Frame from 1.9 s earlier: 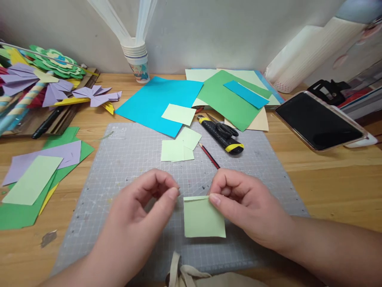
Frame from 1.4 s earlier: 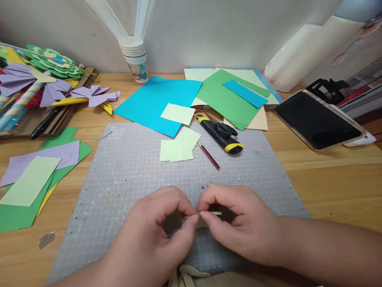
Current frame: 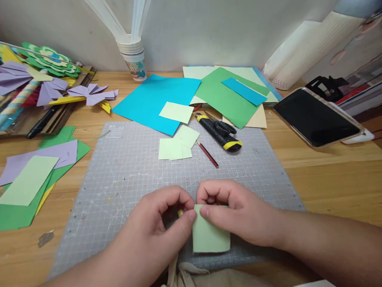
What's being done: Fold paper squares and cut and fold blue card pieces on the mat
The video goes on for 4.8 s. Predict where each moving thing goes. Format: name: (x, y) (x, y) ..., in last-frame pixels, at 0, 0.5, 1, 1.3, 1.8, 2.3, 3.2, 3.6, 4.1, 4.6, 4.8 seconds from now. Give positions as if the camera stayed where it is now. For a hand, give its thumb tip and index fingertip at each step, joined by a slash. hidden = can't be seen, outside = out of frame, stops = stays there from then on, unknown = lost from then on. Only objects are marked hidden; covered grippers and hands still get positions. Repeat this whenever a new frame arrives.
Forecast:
light green paper square: (211, 230) (210, 232) (212, 235) (212, 236) (212, 233) (210, 225) (204, 197) (207, 200) (209, 203) stops
left hand: (194, 210)/(192, 222) (194, 212)/(191, 226) (193, 215)/(190, 229) (196, 217)/(191, 230) (195, 209)/(192, 223) (194, 206)/(189, 223) (193, 196)/(189, 208) (200, 204)/(195, 216) (194, 198)/(190, 216) stops
right hand: (198, 213)/(207, 216) (200, 218)/(207, 224) (200, 221)/(207, 227) (200, 222)/(208, 228) (200, 217)/(208, 221) (195, 214)/(208, 220) (197, 199)/(197, 198) (196, 208)/(202, 201) (196, 205)/(209, 201) (195, 210)/(210, 202) (194, 208)/(210, 202)

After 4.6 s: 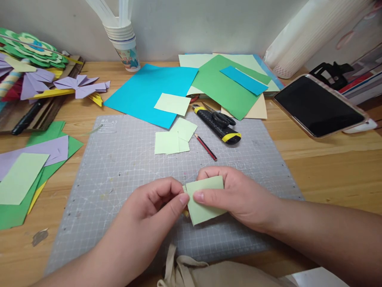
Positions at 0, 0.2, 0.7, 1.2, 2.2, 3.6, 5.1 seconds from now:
light green paper square: (207, 200) (206, 200) (205, 191) (205, 192) (205, 181) (203, 166) (170, 145)
thin pale green paper strip: hidden (184, 191) (183, 190) (183, 190) (180, 180) (172, 171) (98, 136)
left hand: (192, 193)/(186, 210) (190, 194)/(185, 212) (199, 197)/(191, 206) (196, 196)/(189, 206) (190, 190)/(189, 203) (182, 182)/(178, 194) (171, 149)/(166, 133)
right hand: (191, 206)/(207, 197) (190, 204)/(207, 197) (192, 202)/(198, 194) (192, 197)/(194, 201) (191, 193)/(186, 193) (194, 176)/(196, 189) (202, 151)/(203, 146)

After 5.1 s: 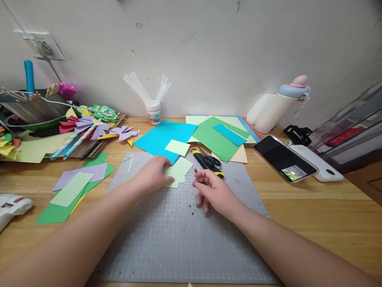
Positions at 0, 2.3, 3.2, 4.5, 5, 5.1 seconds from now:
stack of light green paper squares: (180, 170) (180, 169) (181, 165) (181, 177) (182, 182) (182, 181)
left hand: (174, 178)/(172, 167) (163, 171)/(168, 163) (179, 170)/(174, 162) (182, 181)/(175, 161) (180, 192)/(177, 158) (179, 191)/(175, 157)
right hand: (194, 182)/(195, 179) (178, 169)/(182, 162) (182, 174)/(175, 157) (183, 179)/(181, 171) (184, 184)/(181, 179) (183, 183)/(180, 176)

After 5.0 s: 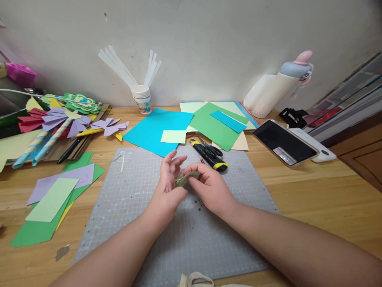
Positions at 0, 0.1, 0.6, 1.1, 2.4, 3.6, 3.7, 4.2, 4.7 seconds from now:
stack of light green paper squares: (186, 179) (186, 179) (184, 182) (188, 181) (184, 172) (179, 182) (179, 183) (179, 184) (178, 185)
left hand: (185, 191)/(177, 153) (184, 191)/(176, 152) (182, 190)/(176, 152) (186, 171)/(182, 159) (181, 169)/(181, 158) (123, 161)/(122, 167) (124, 161)/(122, 163) (124, 161)/(119, 157) (123, 160)/(121, 156)
right hand: (188, 180)/(184, 176) (187, 181)/(184, 173) (186, 185)/(184, 175) (182, 186)/(180, 178) (189, 172)/(187, 176) (187, 178)/(181, 180) (187, 179)/(181, 181) (186, 180)/(180, 180) (185, 181)/(179, 181)

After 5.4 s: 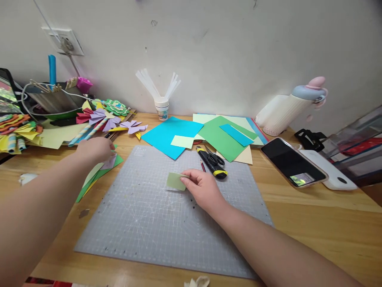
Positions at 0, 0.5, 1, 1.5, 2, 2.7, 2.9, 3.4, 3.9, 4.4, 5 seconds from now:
stack of light green paper squares: (175, 182) (176, 183) (175, 183) (176, 183) (187, 176) (189, 176) (183, 176) (185, 172) (174, 190) (172, 182) (173, 184)
light green paper rectangle: (183, 142) (188, 143) (186, 138) (183, 133) (155, 169) (163, 195) (163, 195) (91, 168) (91, 172) stops
left hand: (119, 149)/(115, 144) (187, 146)/(186, 139) (187, 142)/(184, 137) (184, 133)/(180, 130) (155, 157)/(152, 161) (156, 182)/(161, 175) (155, 180)/(161, 172) (83, 165)/(80, 166) (165, 183)/(165, 177) (163, 181)/(168, 184) (166, 183)/(170, 187)
right hand: (182, 179)/(178, 180) (182, 179)/(178, 180) (182, 180)/(178, 182) (182, 179)/(178, 181) (190, 174)/(188, 176) (190, 171)/(191, 173) (185, 171)/(186, 174) (186, 168)/(188, 171) (175, 183)/(177, 187) (179, 182)/(176, 182) (179, 183)/(175, 184)

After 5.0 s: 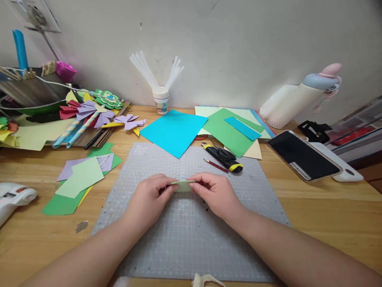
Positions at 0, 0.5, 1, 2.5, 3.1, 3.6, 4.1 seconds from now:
stack of light green paper squares: (183, 186) (185, 192) (183, 193) (251, 180) (164, 161) (155, 157) (153, 151)
large blue card sheet: (174, 132) (174, 132) (174, 132) (174, 132) (174, 132) (171, 130) (237, 182)
left hand: (175, 185)/(180, 188) (181, 188)/(173, 202) (180, 189)/(171, 204) (139, 276)/(153, 250) (162, 160)/(162, 155) (151, 157)/(151, 148) (150, 152)/(148, 141)
right hand: (191, 184)/(185, 185) (188, 186)/(189, 189) (188, 187)/(190, 193) (249, 174)/(257, 179) (180, 145)/(181, 150) (186, 128)/(184, 131) (266, 190)/(260, 171)

